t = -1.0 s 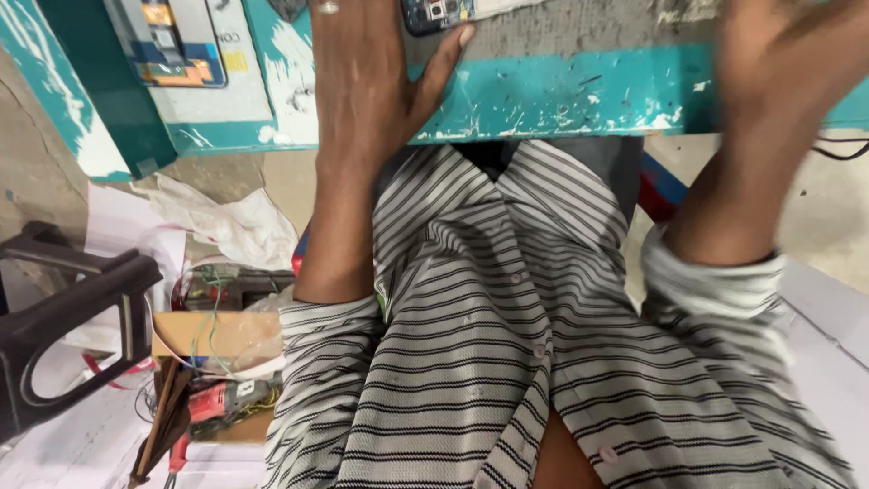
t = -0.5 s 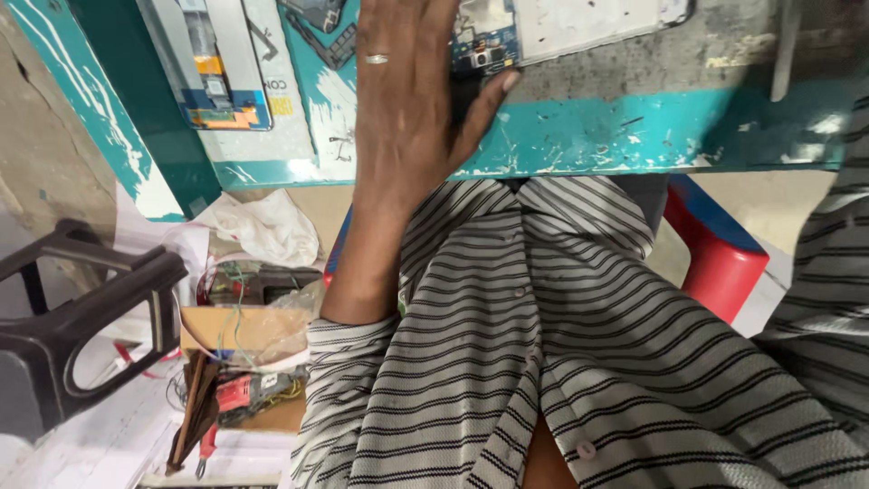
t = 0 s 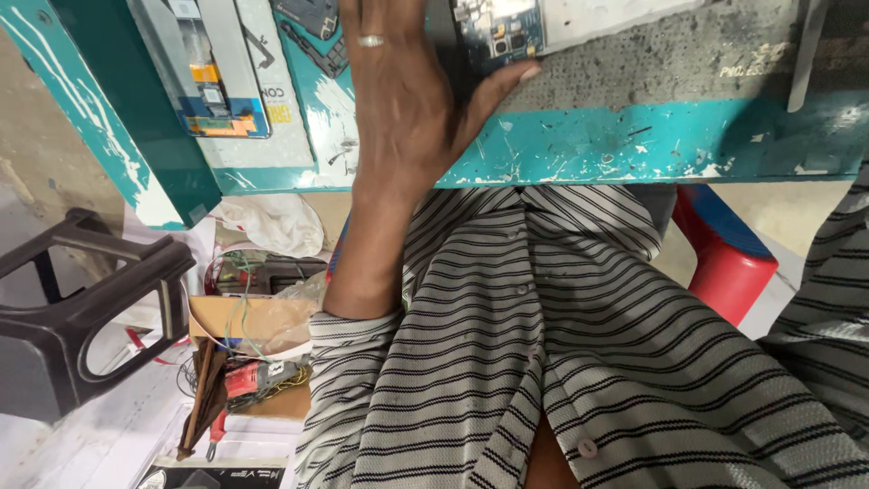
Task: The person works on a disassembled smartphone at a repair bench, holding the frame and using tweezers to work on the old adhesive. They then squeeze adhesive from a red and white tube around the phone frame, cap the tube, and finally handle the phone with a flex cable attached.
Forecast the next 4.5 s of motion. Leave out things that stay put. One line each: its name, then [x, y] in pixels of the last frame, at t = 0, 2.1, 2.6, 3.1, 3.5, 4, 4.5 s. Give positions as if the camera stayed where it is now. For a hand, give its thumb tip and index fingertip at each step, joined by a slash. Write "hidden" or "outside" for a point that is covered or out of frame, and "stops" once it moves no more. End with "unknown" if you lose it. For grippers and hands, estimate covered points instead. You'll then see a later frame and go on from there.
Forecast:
disassembled smartphone frame: [557, 19] outside [565, 6] [565, 13] outside outside outside
metal tweezers: [805, 54] hidden hidden hidden [853, 9] [824, 81] outside
left hand: [506, 84]/outside [510, 50]/outside [514, 48]/outside [495, 28]/outside [556, 38]/outside [559, 35]/outside [568, 8]/outside

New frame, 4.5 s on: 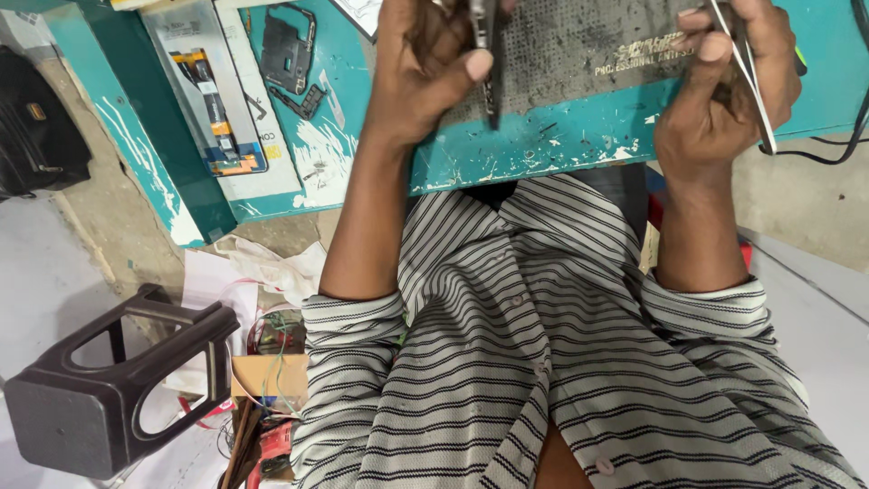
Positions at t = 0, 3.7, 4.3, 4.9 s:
disassembled smartphone frame: [486, 48] hidden [492, 64] [506, 62]
metal tweezers: [744, 75] [611, 70] [617, 76] [623, 82]
right hand: [711, 33]/outside [546, 7]/[612, 3] unknown

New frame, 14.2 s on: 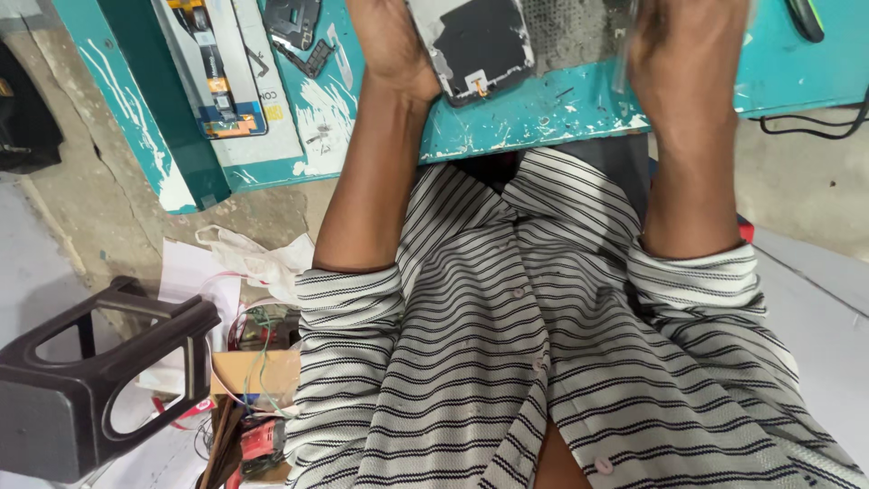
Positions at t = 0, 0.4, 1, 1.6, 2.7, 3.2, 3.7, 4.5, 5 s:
disassembled smartphone frame: hidden [465, 29] [534, 38] [493, 11] hidden outside stops
metal tweezers: hidden [587, 32] outside stops

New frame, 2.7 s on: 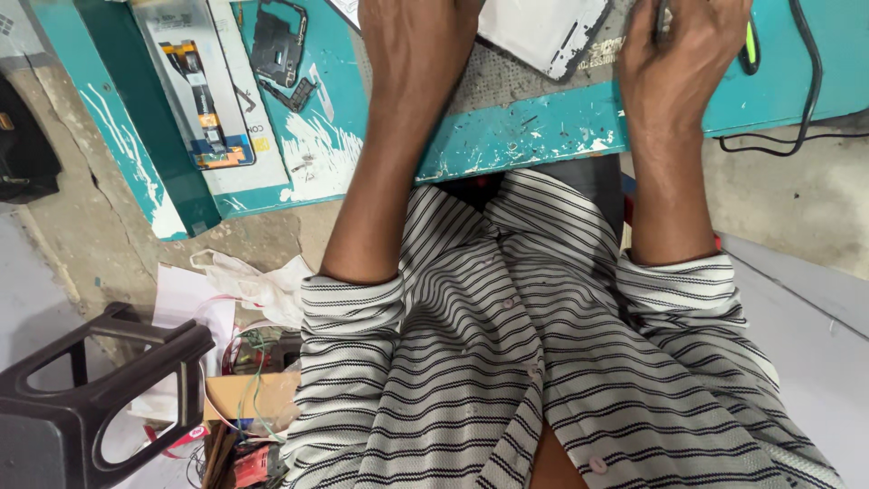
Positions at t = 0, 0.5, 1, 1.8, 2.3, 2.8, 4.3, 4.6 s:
small white tube cap: hidden hidden hidden hidden hidden hidden [372, 62] [333, 67]
right hand: [655, 7]/outside [665, 2]/outside outside outside [615, 10]/outside [661, 13]/outside [534, 157]/[523, 115] [539, 159]/[531, 118]

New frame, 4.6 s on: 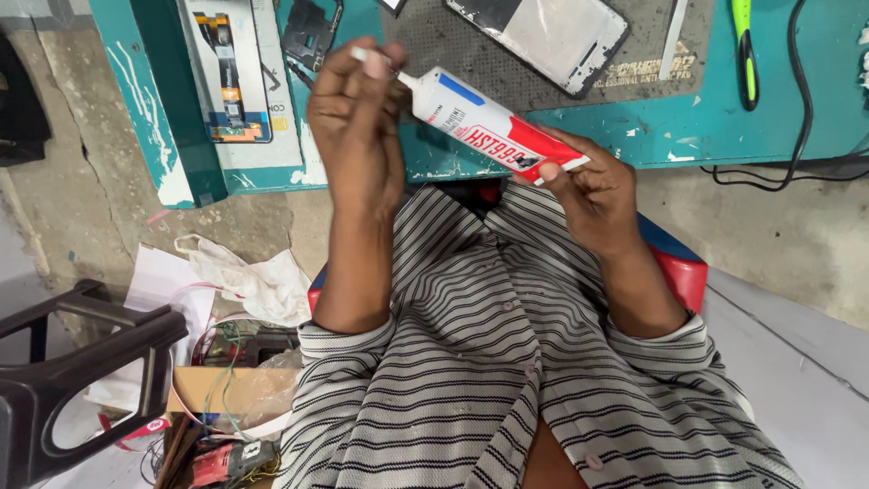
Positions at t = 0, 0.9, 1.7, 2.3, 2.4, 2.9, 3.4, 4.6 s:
disassembled smartphone frame: [539, 30] [539, 30] [543, 38] [535, 31] [541, 22] outside [562, 20] [461, 68]
red and white adhesive tube: [492, 126] [649, 66] [660, 28] [576, 1] outside outside outside [517, 57]
left hand: [373, 65]/[368, 42] [472, 34]/[436, 2] [519, 49]/outside [516, 59]/outside [525, 70]/outside [575, 133]/outside [565, 155]/outside [508, 193]/[387, 20]
right hand: [548, 167]/[543, 128] [666, 114]/[658, 86] [661, 27]/[654, 9] [601, 42]/[594, 4] [596, 41]/[586, 5] [617, 31]/[601, 5] [613, 33]/[597, 5] [579, 99]/[587, 61]

